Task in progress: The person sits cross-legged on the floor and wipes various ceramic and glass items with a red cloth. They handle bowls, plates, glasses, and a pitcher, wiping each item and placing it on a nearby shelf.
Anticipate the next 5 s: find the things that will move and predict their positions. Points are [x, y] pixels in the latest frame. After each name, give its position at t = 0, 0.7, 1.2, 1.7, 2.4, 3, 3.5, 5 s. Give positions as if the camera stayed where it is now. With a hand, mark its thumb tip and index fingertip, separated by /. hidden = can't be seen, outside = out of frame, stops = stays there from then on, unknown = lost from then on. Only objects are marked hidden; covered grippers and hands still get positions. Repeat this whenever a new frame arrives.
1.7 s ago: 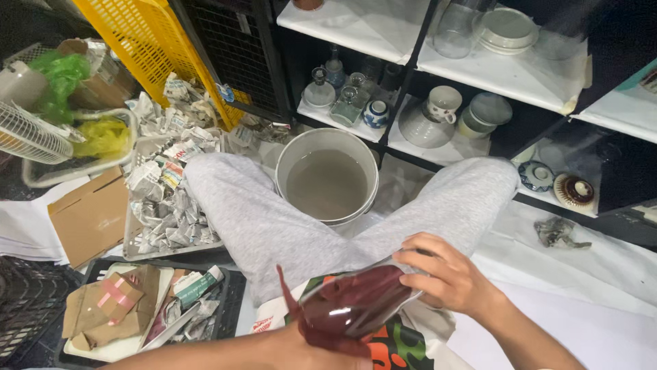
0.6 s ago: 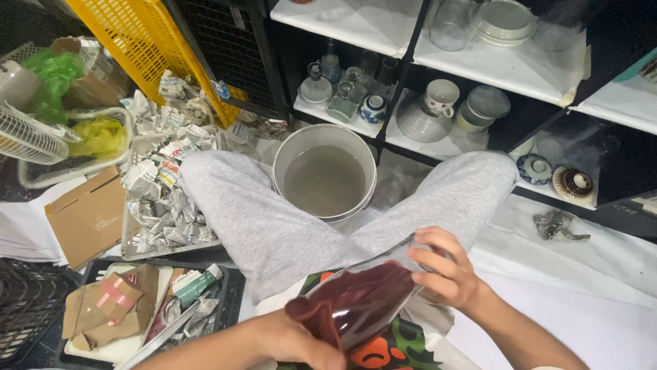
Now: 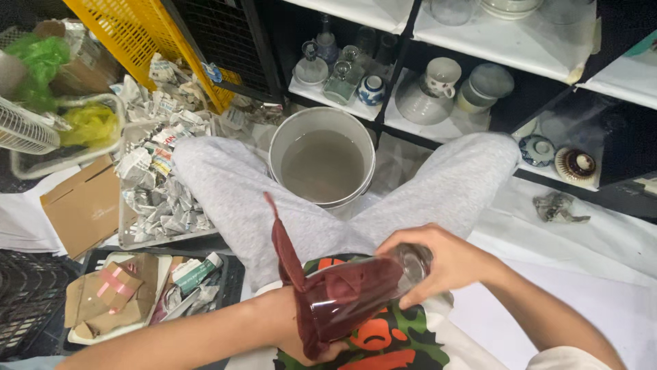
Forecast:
dark red cloth: [334, 296] [328, 270] [321, 268] [305, 201] [375, 219] [369, 232] [318, 191] [292, 187]
tall clear glass vase: [363, 292] [352, 258] [364, 276] [530, 74] [578, 21] outside stops
left hand: [336, 346]/[375, 320] [333, 309]/[364, 267] [347, 323]/[375, 280] [322, 217]/[333, 181] [372, 247]/[376, 215] [381, 244]/[389, 214] [321, 216]/[324, 171] [299, 191]/[304, 174]
right hand: [411, 300]/[385, 262] [394, 245]/[372, 234] [407, 299]/[370, 247] [543, 119]/[569, 66] outside [571, 8]/outside [348, 185]/[341, 184] outside

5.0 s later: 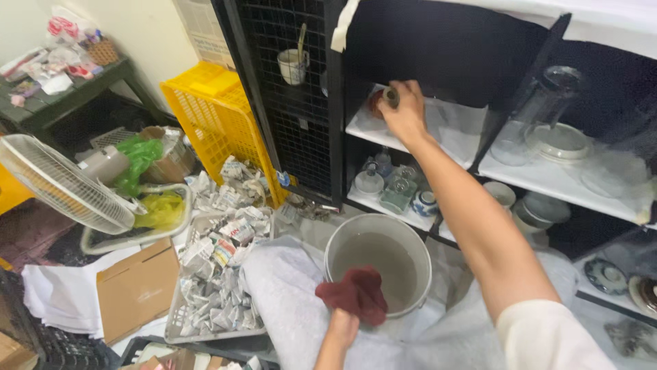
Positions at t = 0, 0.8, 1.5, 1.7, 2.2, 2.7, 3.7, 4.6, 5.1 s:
dark red cloth: [355, 294] [373, 288] [365, 285] [364, 292] [373, 308] [367, 306] [392, 292] [377, 252] [361, 140]
small brown ceramic vase: [383, 102] [401, 282] [399, 295] [388, 291] [384, 307] [384, 312] [399, 307] [568, 176] [551, 161]
left hand: [363, 300]/[366, 280] [384, 294]/[385, 279] [373, 283]/[374, 269] [360, 278]/[369, 272] [367, 271]/[388, 277] [370, 277]/[378, 288] [377, 283]/[393, 280] [368, 252]/[378, 240] [386, 153]/[381, 147]
right hand: [383, 102]/[392, 81] [406, 285]/[406, 278] [395, 300]/[395, 282] [392, 308]/[393, 287] [388, 320]/[384, 299] [391, 328]/[382, 309] [403, 318]/[398, 297] [575, 173]/[583, 161] [535, 175]/[543, 165]

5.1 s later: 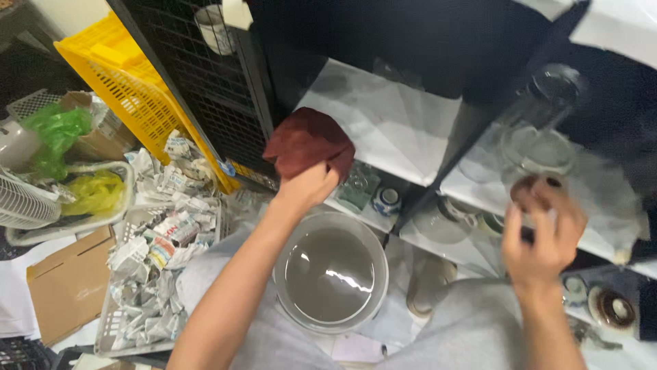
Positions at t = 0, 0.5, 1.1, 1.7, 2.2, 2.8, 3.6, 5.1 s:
dark red cloth: [308, 144] [336, 93] [392, 160] [335, 248] [346, 257] [342, 242] stops
small brown ceramic vase: [534, 192] [519, 190] stops
left hand: [337, 164]/[334, 152] [369, 113]/[357, 99] [372, 171]/[383, 185] [330, 237]/[346, 241] [330, 257]/[336, 257] [322, 233]/[333, 227] [320, 241]/[328, 228] [328, 251]/[327, 231]
right hand: [511, 207]/[523, 198] [447, 225]/[449, 224] [417, 241]/[417, 236] [375, 251]/[364, 218] [371, 246]/[367, 243] [376, 237]/[384, 227] [364, 238]/[365, 231] [365, 249]/[362, 235]

